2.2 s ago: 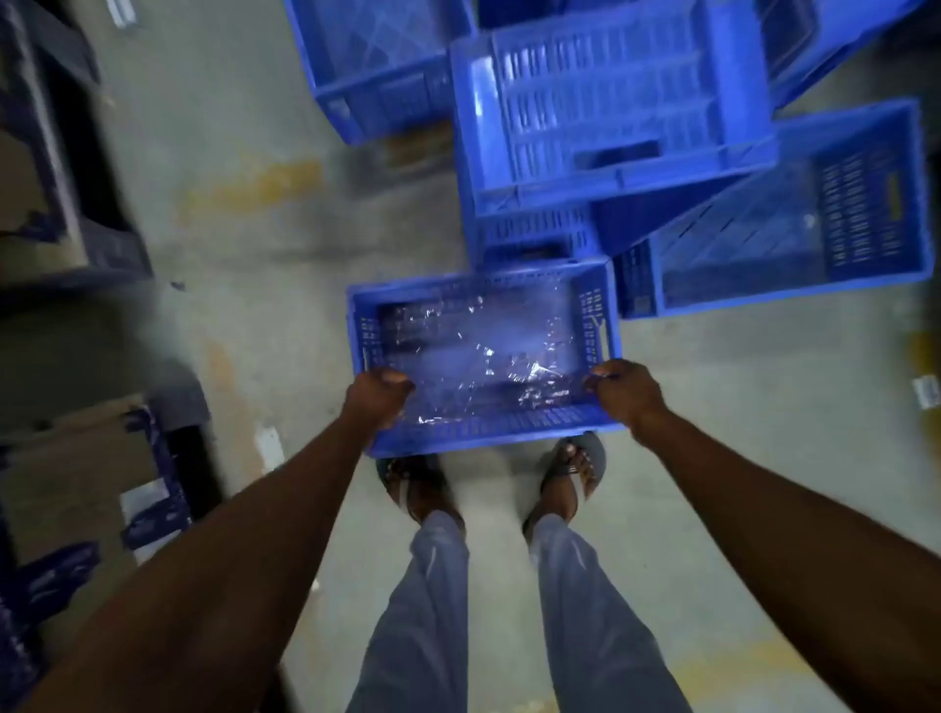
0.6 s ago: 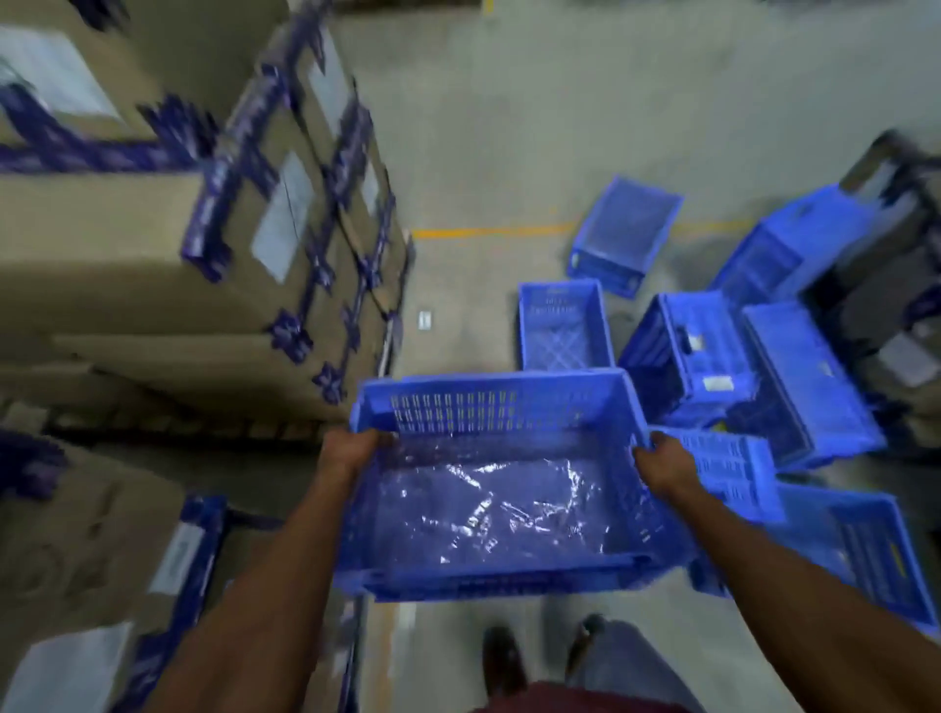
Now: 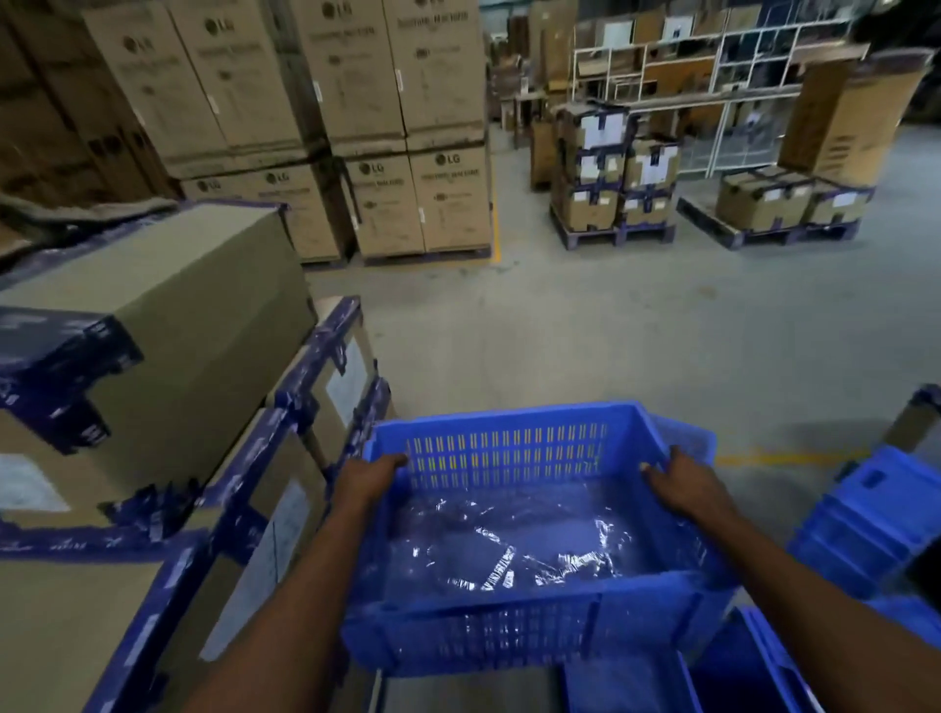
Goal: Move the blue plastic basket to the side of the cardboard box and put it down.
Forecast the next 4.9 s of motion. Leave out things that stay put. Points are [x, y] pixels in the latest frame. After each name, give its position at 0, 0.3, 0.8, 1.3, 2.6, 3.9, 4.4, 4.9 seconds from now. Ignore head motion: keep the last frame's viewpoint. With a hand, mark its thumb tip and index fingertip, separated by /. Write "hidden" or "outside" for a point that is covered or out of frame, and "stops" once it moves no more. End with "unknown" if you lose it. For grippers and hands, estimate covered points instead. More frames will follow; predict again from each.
blue plastic basket with clear film lining: [526, 537] [504, 417] [471, 312] [453, 266] [401, 210] [419, 266] stops
left hand: [402, 457]/[381, 468] [409, 354]/[394, 372] [416, 270]/[403, 286] [408, 241]/[396, 253] [372, 192]/[371, 198] [399, 257]/[398, 260] [399, 261]/[399, 264] [401, 252]/[398, 255]
right hand: [646, 468]/[666, 469] [585, 371]/[601, 371] [530, 280]/[544, 284] [492, 240]/[500, 241] [427, 198]/[435, 205] [439, 259]/[446, 260] [441, 261]/[448, 261] [427, 247]/[431, 248]

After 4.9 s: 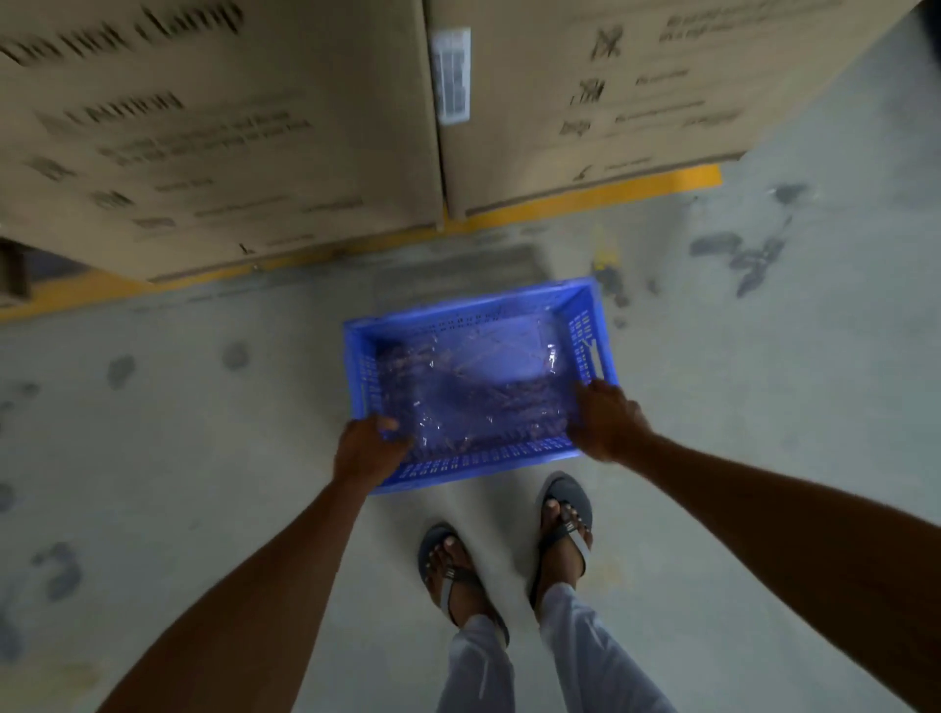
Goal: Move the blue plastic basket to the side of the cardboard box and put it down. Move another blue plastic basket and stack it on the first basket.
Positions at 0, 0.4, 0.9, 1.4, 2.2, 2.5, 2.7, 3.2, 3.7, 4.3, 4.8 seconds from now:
left hand: [411, 440]/[394, 434] [362, 626]/[351, 617] outside unknown
right hand: [570, 428]/[575, 390] [611, 663]/[618, 603] outside unknown

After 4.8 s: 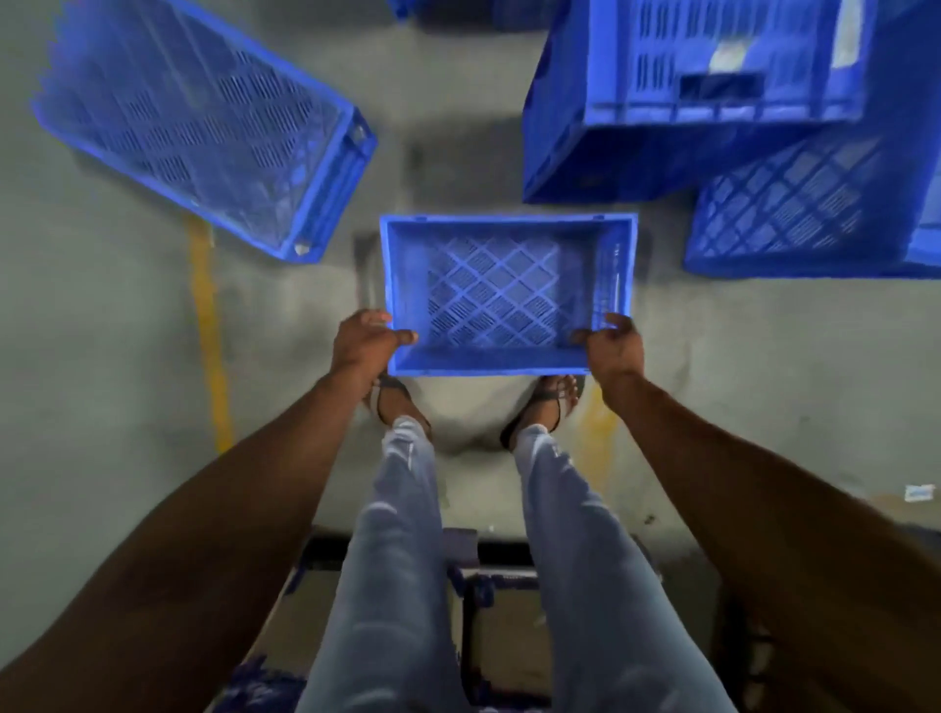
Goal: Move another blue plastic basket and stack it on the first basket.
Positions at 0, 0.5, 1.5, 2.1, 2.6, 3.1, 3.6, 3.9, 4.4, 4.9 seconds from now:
blue plastic basket with lattice bottom: [507, 294] [509, 289] [478, 361] [254, 433] outside outside outside outside outside outside
left hand: [421, 335]/[393, 326] [440, 303]/[382, 290] [312, 418]/[258, 417] outside outside outside outside outside outside outside
right hand: [571, 336]/[596, 324] [589, 302]/[641, 291] [646, 338]/[680, 305] [282, 328]/[390, 240] outside outside outside outside outside outside

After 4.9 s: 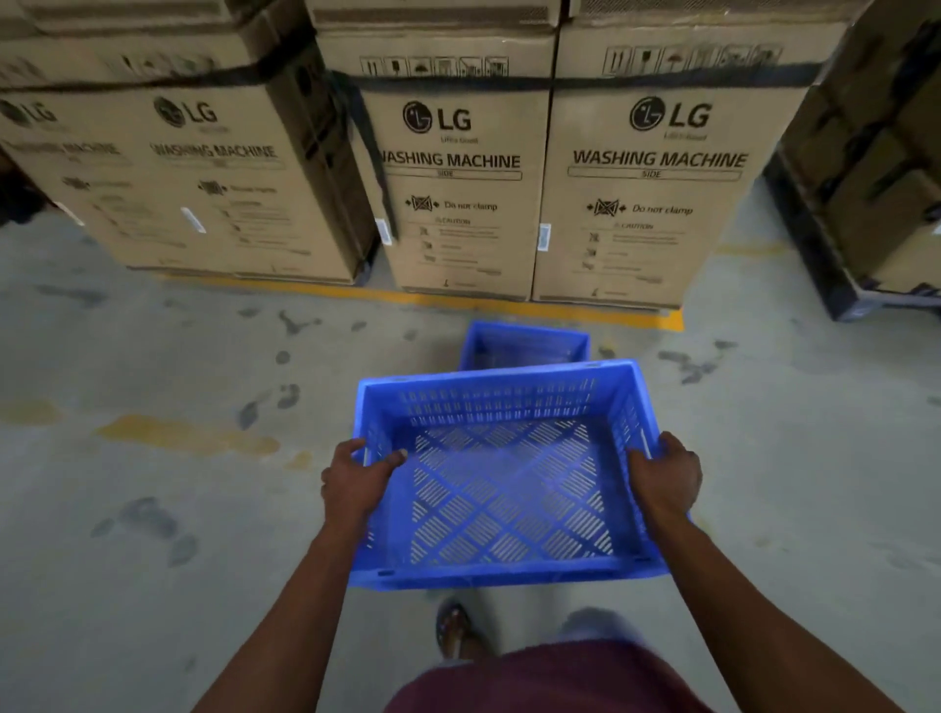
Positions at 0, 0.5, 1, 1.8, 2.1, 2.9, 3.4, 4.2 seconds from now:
blue plastic basket with lattice bottom: [507, 478] [508, 325] [519, 305] [523, 322] [520, 312] [520, 325] stops
left hand: [404, 450]/[366, 447] [436, 298]/[423, 310] [462, 298]/[461, 306] [480, 335]/[453, 320] [478, 326]/[450, 311] [474, 341]/[454, 318] [491, 356]/[484, 343] [500, 347]/[481, 353]
right hand: [634, 450]/[654, 448] [596, 325]/[607, 333] [578, 310]/[591, 311] [572, 349]/[594, 330] [574, 330]/[590, 308] [581, 353]/[595, 329] [584, 351]/[592, 331] [585, 340]/[594, 328]

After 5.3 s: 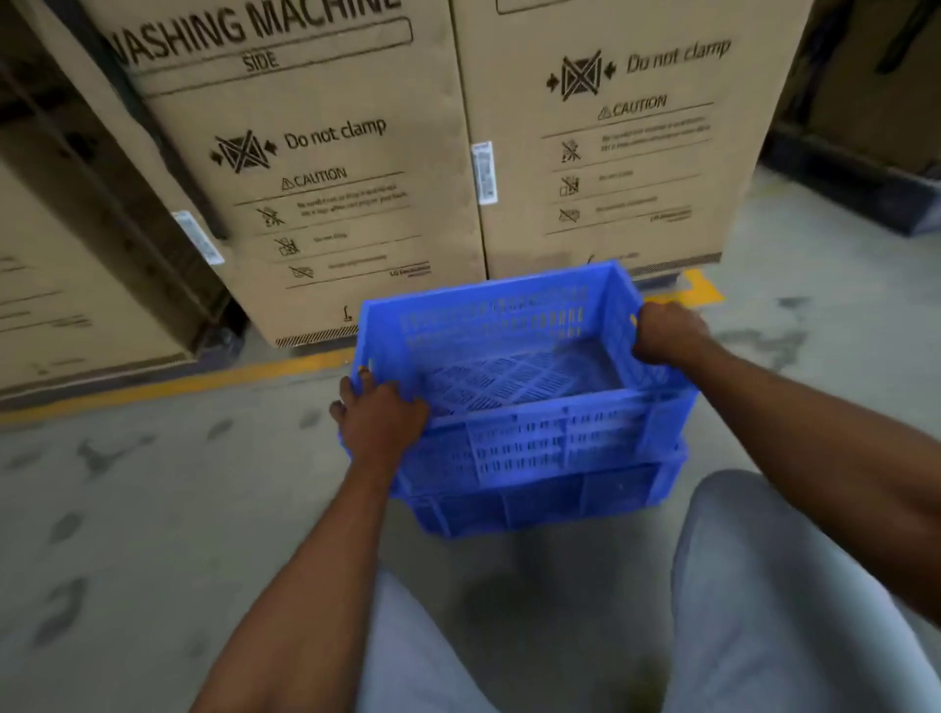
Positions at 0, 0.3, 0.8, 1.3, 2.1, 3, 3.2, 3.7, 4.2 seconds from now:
blue plastic basket with lattice bottom: [518, 379] [513, 384] [514, 386] [520, 385] [528, 389] [546, 379] [547, 378] [532, 370] [524, 378]
left hand: [418, 403]/[398, 401] [507, 416]/[480, 410] [535, 435]/[500, 451] [534, 428]/[490, 446] [498, 452]/[495, 423] [495, 489]/[504, 426] [503, 489]/[507, 423] [471, 445]/[472, 404] [460, 471]/[464, 415]
right hand: [646, 340]/[652, 326] [640, 351]/[653, 329] [645, 385]/[673, 394] [681, 358]/[683, 329] [604, 379]/[640, 406] [619, 371]/[662, 401] [628, 367]/[669, 397] [600, 369]/[625, 392] [591, 374]/[618, 397]

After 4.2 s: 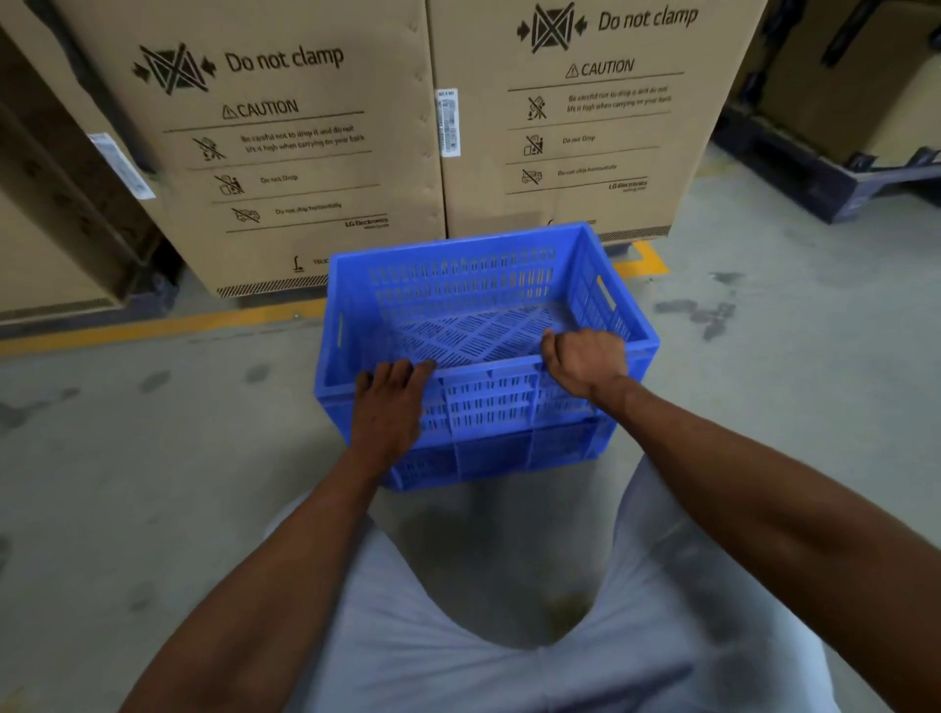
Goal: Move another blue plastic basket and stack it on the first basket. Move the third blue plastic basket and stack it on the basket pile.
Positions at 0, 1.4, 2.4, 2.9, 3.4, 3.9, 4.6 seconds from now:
blue plastic basket with lattice bottom: [482, 337] outside hidden hidden hidden hidden hidden

